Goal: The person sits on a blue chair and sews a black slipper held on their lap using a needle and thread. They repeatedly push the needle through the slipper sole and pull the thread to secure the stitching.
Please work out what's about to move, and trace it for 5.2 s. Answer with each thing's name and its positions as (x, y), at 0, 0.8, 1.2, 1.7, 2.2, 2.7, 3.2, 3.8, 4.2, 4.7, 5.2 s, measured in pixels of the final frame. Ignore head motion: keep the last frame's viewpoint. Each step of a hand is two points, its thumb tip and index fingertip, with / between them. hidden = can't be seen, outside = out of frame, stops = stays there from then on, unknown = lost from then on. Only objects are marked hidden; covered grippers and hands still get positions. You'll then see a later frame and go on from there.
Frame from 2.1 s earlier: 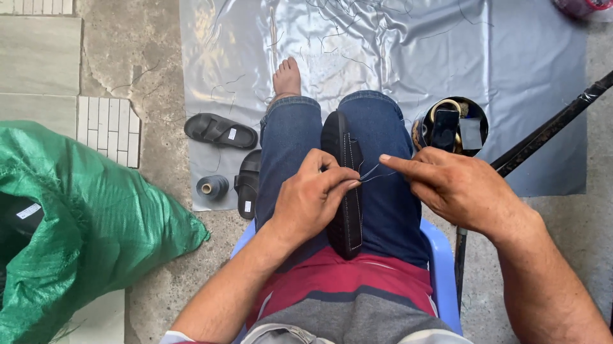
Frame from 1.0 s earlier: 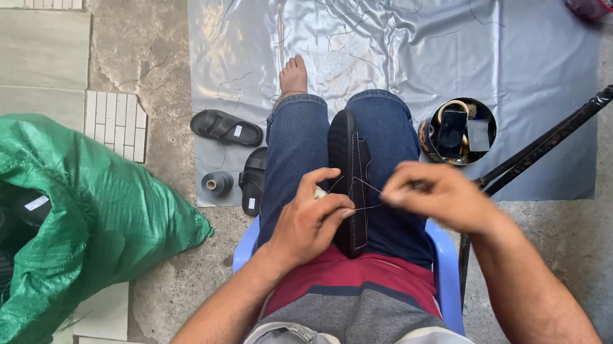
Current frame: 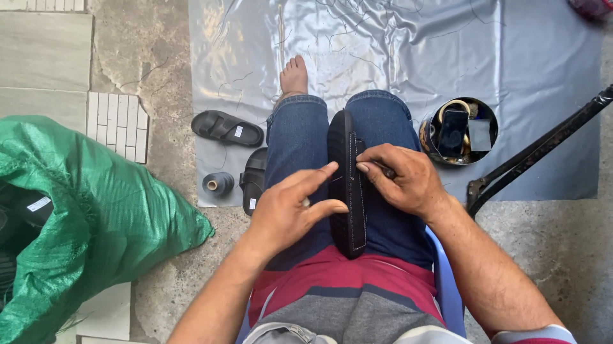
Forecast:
sewing awl needle: (383, 170) (363, 172) (360, 170) (360, 169) (354, 168) (356, 173) (380, 177) (409, 181) (372, 174) (535, 126) (381, 170)
thin grey thread: (337, 179) (330, 179) (336, 178) hidden hidden hidden hidden (382, 177) (360, 186) (367, 185) (341, 181)
left hand: (342, 208)/(336, 166) (302, 170)/(305, 143) (343, 191)/(344, 147) (349, 189)/(348, 149) (352, 187)/(342, 136) (337, 200)/(342, 199) (327, 186)/(363, 157) (363, 180)/(364, 175) (353, 202)/(353, 196) (338, 212)/(341, 209) (327, 204)/(344, 212)
right hand: (359, 163)/(357, 157) (390, 180)/(361, 169) (389, 180)/(358, 168) (377, 177)/(358, 169) (367, 177)/(359, 171) (374, 186)/(359, 171) (380, 194)/(359, 169) (391, 202)/(391, 139) (373, 182)/(379, 178) (503, 104)/(503, 103) (363, 164)/(358, 159)

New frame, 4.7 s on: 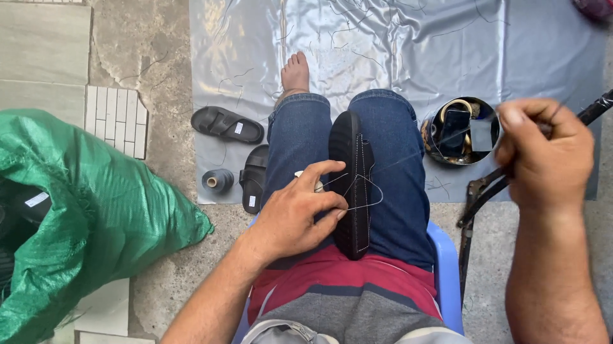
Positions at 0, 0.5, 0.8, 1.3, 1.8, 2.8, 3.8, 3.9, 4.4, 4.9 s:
sewing awl needle: (540, 129) (383, 172) (388, 171) (402, 174) (364, 169) (360, 169) (355, 168) (357, 170) (373, 166) (414, 177)
thin grey thread: (369, 186) (343, 183) (338, 179) (332, 175) (338, 176) hidden hidden (338, 175) (371, 177) (384, 177)
left hand: (339, 213)/(342, 210) (329, 206)/(346, 214) (340, 223)/(341, 163) (254, 151)/(275, 144) (349, 193)/(347, 144) (350, 187)/(349, 146) (342, 192)/(348, 185) (332, 172)/(334, 153) (321, 181)/(355, 155) (363, 178)/(365, 170)
right hand: (508, 106)/(508, 105) (365, 165)/(360, 159) (366, 164)/(364, 159) (389, 187)/(385, 161) (393, 179)/(362, 166) (375, 173)/(359, 166) (369, 181)/(360, 174) (368, 183)/(359, 174) (410, 192)/(378, 160) (393, 193)/(388, 140)

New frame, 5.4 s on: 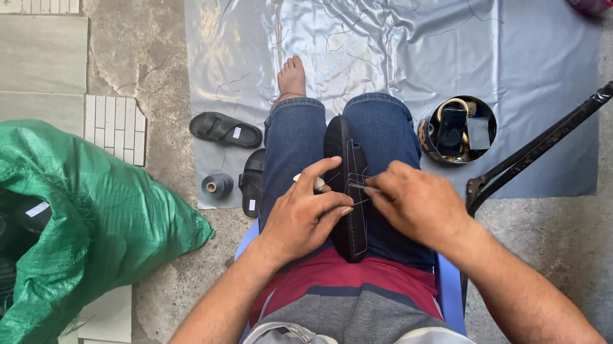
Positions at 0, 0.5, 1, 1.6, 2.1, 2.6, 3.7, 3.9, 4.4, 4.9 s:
sewing awl needle: (366, 187) (372, 178) (379, 168) (388, 174) (356, 166) (356, 166) (355, 163) (356, 165) (354, 165) (393, 154)
thin grey thread: (355, 193) (357, 188) (324, 186) (327, 177) (331, 173) hidden (338, 171) (328, 182) (342, 168) (377, 167)
left hand: (346, 208)/(351, 203) (305, 197)/(323, 167) (267, 212)/(299, 216) (295, 170)/(311, 165) (341, 189)/(339, 140) (346, 185)/(342, 140) (326, 181)/(327, 172) (309, 202)/(308, 202) (333, 182)/(351, 157) (366, 188)/(367, 152)
right hand: (371, 196)/(372, 185) (397, 173)/(403, 137) (361, 160)/(359, 155) (371, 180)/(369, 167) (382, 171)/(358, 166) (384, 174)/(355, 165) (371, 174)/(357, 161) (373, 176)/(358, 163) (368, 177)/(354, 162) (430, 171)/(396, 146)

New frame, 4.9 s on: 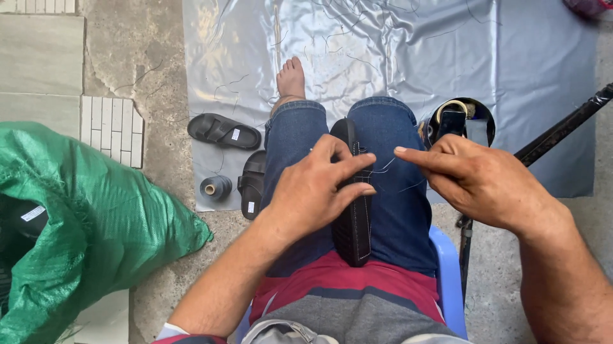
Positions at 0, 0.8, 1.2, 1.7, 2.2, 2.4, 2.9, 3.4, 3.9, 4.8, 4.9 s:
sewing awl needle: (397, 159) (376, 185) (466, 137) (389, 168) (427, 162) (398, 141) (400, 146) (381, 156) (364, 165) stops
thin grey thread: (381, 171) (358, 187) (363, 185) (359, 188) (359, 178) (331, 182) (365, 178) (347, 172) (339, 172) hidden hidden
left hand: (370, 193)/(371, 156) (353, 200)/(356, 196) (335, 204)/(342, 199) (325, 188)/(332, 155) (324, 212)/(340, 216) (258, 210)/(288, 214) (329, 183)/(344, 160) (247, 156)/(244, 136) (346, 188)/(343, 142) (349, 183)/(349, 142) (353, 183)/(346, 137)
right hand: (433, 177)/(399, 151) (376, 193)/(381, 185) (446, 131)/(448, 109) (371, 172)/(372, 165) (401, 162)/(400, 155) (372, 132)/(372, 130) (374, 131)/(372, 128) (453, 138)/(438, 113) (393, 171)/(361, 162) (380, 168)/(360, 160) (377, 170)/(361, 163)

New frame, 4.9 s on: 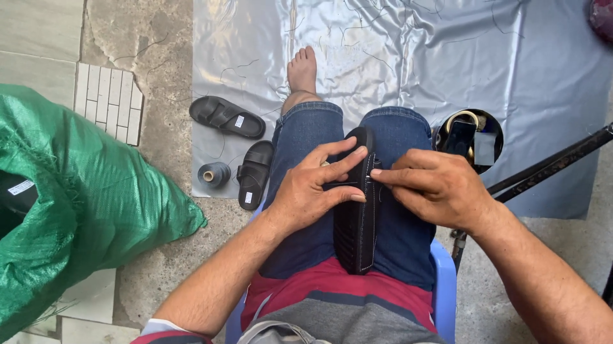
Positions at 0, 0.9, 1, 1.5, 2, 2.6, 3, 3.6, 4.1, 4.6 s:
sewing awl needle: (374, 177) (369, 176) (369, 177) (391, 175) (412, 173) (387, 178) (432, 190) (415, 178) (401, 169) (407, 175)
thin grey thread: hidden (349, 194) (353, 193) (374, 187) (393, 182) (368, 193) (375, 198) (368, 197) (353, 188) (352, 181)
left hand: (367, 196)/(364, 148) (335, 204)/(341, 203) (347, 196)/(357, 192) (334, 188)/(374, 159) (375, 189)/(380, 179) (355, 214)/(356, 208) (348, 219)/(352, 216) (333, 195)/(347, 170) (306, 239)/(330, 247) (334, 192)/(352, 169)
right hand: (391, 183)/(375, 176) (382, 189)/(370, 176) (382, 190)/(370, 175) (398, 199)/(369, 171) (429, 201)/(405, 163) (385, 190)/(386, 178) (405, 202)/(406, 205) (401, 205)/(403, 163) (381, 163)/(384, 157) (385, 170)/(384, 165)

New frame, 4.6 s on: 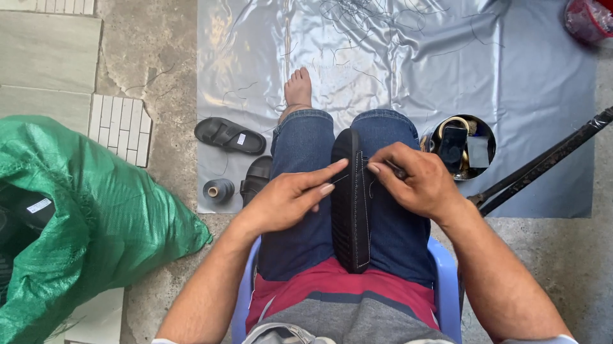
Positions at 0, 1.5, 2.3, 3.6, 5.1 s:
sewing awl needle: (393, 169) (365, 166) (362, 164) (385, 149) hidden
thin grey thread: (342, 178) hidden (345, 177) (369, 165) (369, 184)
left hand: (326, 188)/(341, 167) (355, 186)/(357, 148) (328, 186)/(331, 179) (338, 172)/(363, 150) (348, 202)/(351, 200)
right hand: (372, 166)/(371, 161) (386, 175)/(365, 164) (376, 167)/(367, 164) (420, 170)/(388, 143) (437, 164)/(430, 169)

